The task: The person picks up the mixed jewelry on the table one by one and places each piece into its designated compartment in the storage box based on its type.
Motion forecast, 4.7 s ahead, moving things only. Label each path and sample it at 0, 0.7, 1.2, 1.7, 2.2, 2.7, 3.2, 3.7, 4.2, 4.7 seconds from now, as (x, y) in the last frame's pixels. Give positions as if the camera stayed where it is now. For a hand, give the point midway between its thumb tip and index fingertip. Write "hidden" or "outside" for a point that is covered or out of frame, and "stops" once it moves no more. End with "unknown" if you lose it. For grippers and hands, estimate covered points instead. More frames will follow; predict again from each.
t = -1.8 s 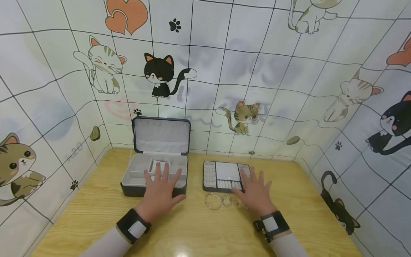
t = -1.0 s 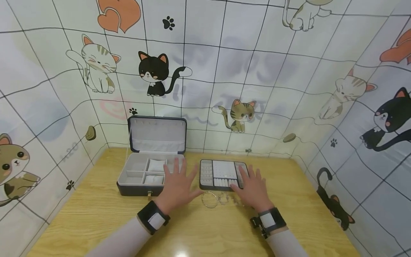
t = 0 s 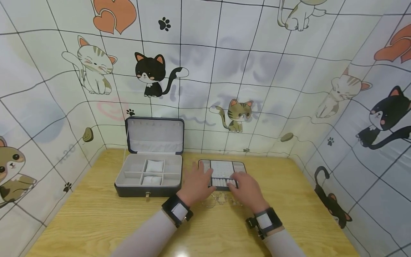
small silver earring: (233, 201) (233, 201) (233, 201) (233, 201) hidden hidden hidden hidden (229, 184) (227, 182)
left hand: (217, 179) (215, 183) (211, 186) (208, 183) (209, 185) stops
right hand: (232, 182) (229, 189) (231, 193) (234, 198) (233, 201) (233, 201) (234, 201) (233, 197) (232, 186) (233, 180)

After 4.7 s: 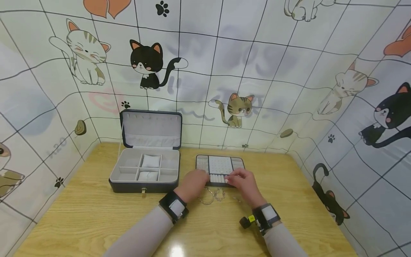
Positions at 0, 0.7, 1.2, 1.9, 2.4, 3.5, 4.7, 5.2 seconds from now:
small silver earring: (225, 178) (230, 169) (227, 172) (228, 171) (228, 170) (226, 171) (229, 170) (230, 170)
right hand: (232, 177) (235, 165) (230, 168) (232, 170) (231, 170) (230, 171) (233, 170) (234, 170)

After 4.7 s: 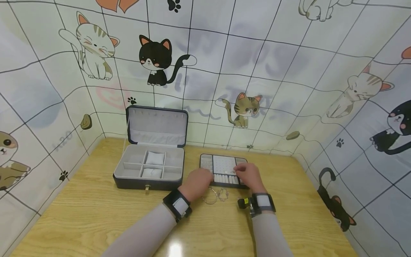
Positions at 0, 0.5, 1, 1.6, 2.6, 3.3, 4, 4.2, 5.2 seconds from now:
small silver earring: hidden hidden hidden (242, 201) hidden hidden hidden (239, 186) (238, 181)
right hand: (238, 171) (239, 170) (236, 169) (238, 186) (248, 201) (246, 198) (243, 194) (242, 191) (240, 183)

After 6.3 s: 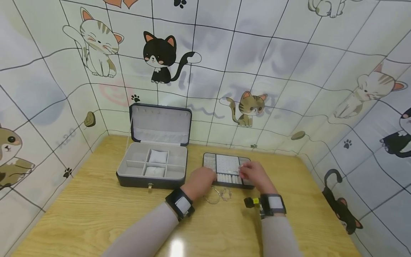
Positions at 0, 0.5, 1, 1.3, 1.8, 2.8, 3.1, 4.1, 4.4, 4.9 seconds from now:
right hand: (242, 169) (243, 168) (241, 168) (241, 169) (239, 171) (238, 168) (238, 167) (239, 165) (241, 164) (242, 160)

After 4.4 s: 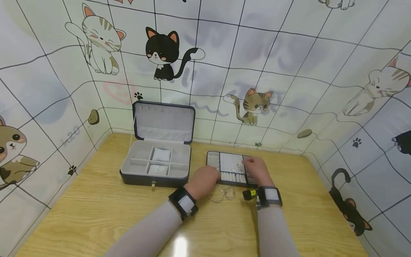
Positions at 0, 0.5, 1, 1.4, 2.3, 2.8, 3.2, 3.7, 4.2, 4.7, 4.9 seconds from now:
right hand: (246, 163) (246, 159) (236, 159) (239, 181) (264, 203) (265, 201) (265, 202) (265, 203) (264, 203) (260, 201) (259, 201)

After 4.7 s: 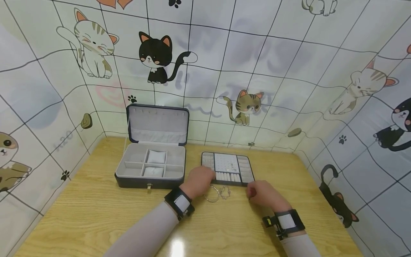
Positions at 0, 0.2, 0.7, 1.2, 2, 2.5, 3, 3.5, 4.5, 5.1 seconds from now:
black ring: hidden hidden (253, 183) (246, 180) (235, 176) stops
right hand: (254, 199) (253, 198) (255, 186) (248, 180) (238, 176) stops

